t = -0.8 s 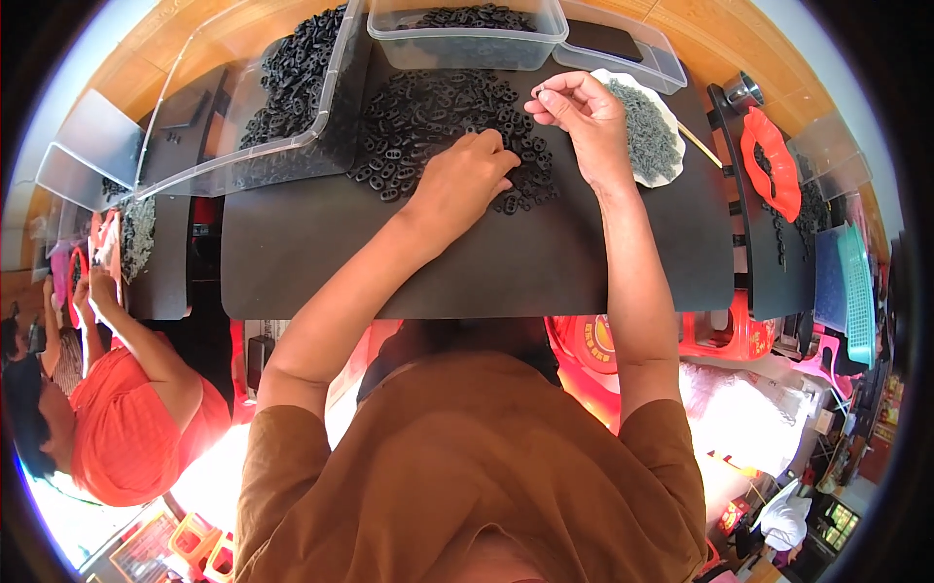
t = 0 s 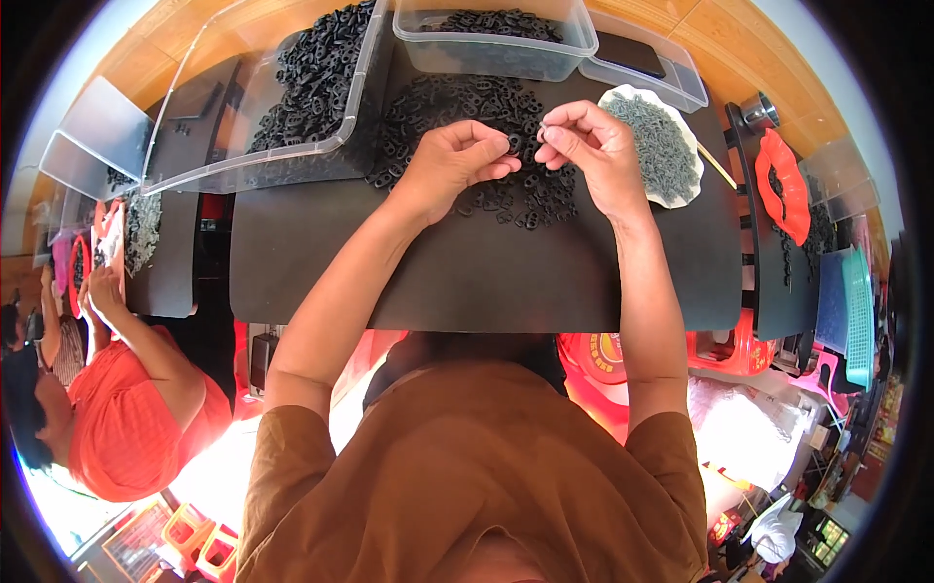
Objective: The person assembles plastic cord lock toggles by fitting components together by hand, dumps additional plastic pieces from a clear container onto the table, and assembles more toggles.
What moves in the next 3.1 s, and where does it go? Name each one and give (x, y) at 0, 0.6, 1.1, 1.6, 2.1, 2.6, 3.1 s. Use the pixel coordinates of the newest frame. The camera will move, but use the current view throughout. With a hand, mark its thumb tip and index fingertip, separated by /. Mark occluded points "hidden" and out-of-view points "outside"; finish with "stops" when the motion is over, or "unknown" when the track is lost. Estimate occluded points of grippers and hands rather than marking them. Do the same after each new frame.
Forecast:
black plastic toggle piece: hidden (503, 133) (508, 134) (511, 136) (514, 139) (519, 145) (520, 146)
small metal spring: (543, 128) (531, 135) (524, 138) (522, 140) hidden hidden hidden
left hand: (502, 140)/(507, 146) (496, 136)/(495, 128) (497, 139)/(506, 127) (496, 138)/(508, 124) (503, 143)/(511, 126) (507, 150)/(514, 133) (507, 158)/(515, 139)
right hand: (550, 132)/(545, 126) (536, 137)/(534, 130) (532, 141)/(529, 131) (528, 145)/(526, 137) (525, 150)/(526, 141) (527, 156)/(533, 143) (527, 154)/(534, 147)

